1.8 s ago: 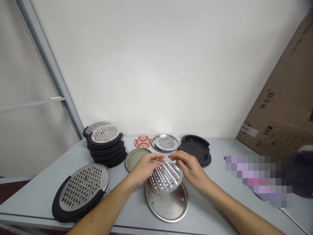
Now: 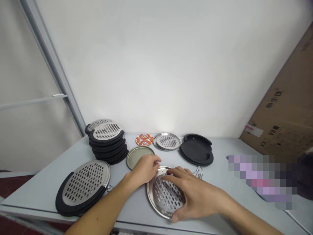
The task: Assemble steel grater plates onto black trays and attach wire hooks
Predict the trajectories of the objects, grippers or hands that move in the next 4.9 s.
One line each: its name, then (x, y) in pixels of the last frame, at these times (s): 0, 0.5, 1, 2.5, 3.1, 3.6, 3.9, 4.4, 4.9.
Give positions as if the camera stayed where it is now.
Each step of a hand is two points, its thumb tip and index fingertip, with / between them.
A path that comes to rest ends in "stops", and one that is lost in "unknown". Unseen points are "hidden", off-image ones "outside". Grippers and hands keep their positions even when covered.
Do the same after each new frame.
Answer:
perforated steel grater lid: (168, 141) (168, 141) (168, 141) (168, 141) (168, 141) (168, 141) (168, 141) (164, 137) (167, 149)
left hand: (158, 164)/(163, 162) (157, 168)/(163, 167) (156, 167)/(163, 170) (169, 183)/(169, 170) (168, 182)/(169, 170) (166, 175)/(167, 168) (167, 175)/(168, 168) (161, 163)/(162, 158) (152, 145)/(151, 137)
right hand: (178, 222)/(162, 181) (182, 221)/(165, 184) (174, 213)/(163, 184) (174, 169)/(170, 172) (173, 151)/(169, 150) (173, 149)/(169, 150) (171, 149)/(169, 152) (171, 145)/(168, 146) (180, 142)/(178, 147)

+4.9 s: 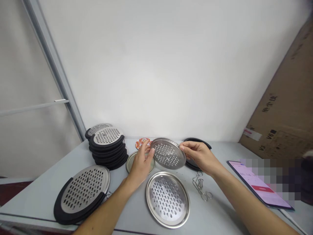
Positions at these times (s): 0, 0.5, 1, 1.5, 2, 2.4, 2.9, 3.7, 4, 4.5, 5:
perforated steel grater lid: (168, 153) (171, 178) (169, 192) (169, 196) (168, 197) (168, 198) (171, 194) (170, 197) stops
left hand: (153, 149)/(151, 141) (158, 165)/(159, 161) (158, 174)/(156, 175) (160, 176)/(154, 178) (160, 178)/(154, 177) (160, 181)/(156, 176) (168, 199)/(170, 175) (166, 211)/(172, 180) (166, 212)/(171, 180) (166, 212)/(171, 179) (166, 212)/(174, 178)
right hand: (180, 146)/(179, 151) (179, 160)/(177, 158) (176, 179)/(174, 175) (172, 185)/(174, 179) (174, 189)/(172, 178) (174, 191)/(170, 176) (176, 187)/(171, 171) (190, 217)/(168, 178) (190, 217)/(168, 179) (189, 216)/(169, 180) unknown

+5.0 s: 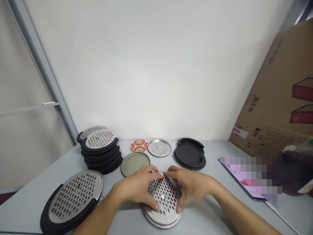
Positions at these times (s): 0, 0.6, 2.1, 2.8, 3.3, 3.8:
black round tray: (190, 156) (190, 156) (190, 156) (189, 154) (189, 154) (179, 148)
left hand: (160, 214)/(167, 179) (159, 215)/(167, 183) (163, 207)/(167, 181) (162, 181)/(164, 173) (162, 180)/(165, 174) (162, 174)/(163, 164)

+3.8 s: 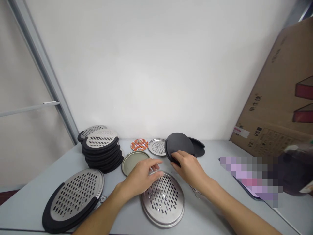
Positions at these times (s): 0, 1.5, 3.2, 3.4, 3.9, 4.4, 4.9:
plain steel base plate: (163, 202) (163, 202) (183, 192) (179, 194) (175, 197) (174, 199) (172, 199)
perforated steel grater lid: (163, 198) (163, 198) (183, 187) (179, 190) (174, 193) (174, 196) (172, 196)
black round tray: (179, 148) (162, 172) (160, 199) (159, 199) (160, 199) stops
right hand: (174, 162)/(173, 161) (181, 177)/(179, 179) (190, 169)/(185, 167) (188, 181)/(183, 167) (188, 191)/(182, 171) (183, 184)/(178, 173) (181, 184)/(175, 175)

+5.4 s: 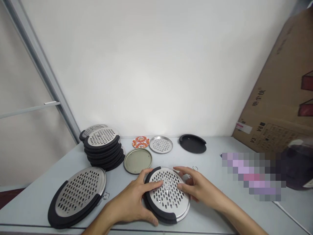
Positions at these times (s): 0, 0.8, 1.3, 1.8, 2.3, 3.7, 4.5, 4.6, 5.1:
left hand: (158, 231)/(162, 184) (159, 233)/(162, 183) (159, 234)/(162, 183) (158, 234)/(162, 183) (159, 231)/(161, 177) (153, 183)/(155, 176) stops
right hand: (179, 182)/(174, 168) (179, 180)/(179, 173) (179, 179)/(177, 173) (185, 194)/(177, 173) (189, 206)/(176, 170) (196, 170)/(200, 177) (200, 192)/(194, 190) (199, 192)/(192, 188) (196, 194)/(190, 190)

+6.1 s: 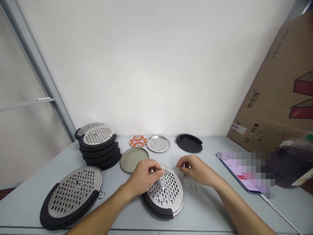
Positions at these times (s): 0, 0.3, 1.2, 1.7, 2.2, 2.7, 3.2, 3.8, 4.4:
small wire hook: (162, 170) (162, 170) (164, 173) (163, 179) (162, 177) (159, 169) (156, 169) (158, 170) (159, 172)
small wire hook: (183, 177) (183, 177) (181, 178) (183, 177) (180, 179) (168, 170) (159, 168) (161, 171) (162, 172)
left hand: (164, 171)/(163, 174) (164, 170)/(161, 172) (165, 173)/(162, 176) (164, 180)/(160, 182) (164, 176)/(157, 182) (162, 170)/(160, 174) (161, 169)/(159, 176) (158, 170)/(159, 172) (159, 173)/(161, 174)
right hand: (181, 169)/(178, 171) (183, 173)/(186, 176) (185, 179)/(186, 182) (189, 177)/(191, 182) (185, 178)/(186, 179) (173, 171)/(173, 171) (160, 170)/(160, 172) (162, 172)/(165, 182) (163, 175)/(160, 176)

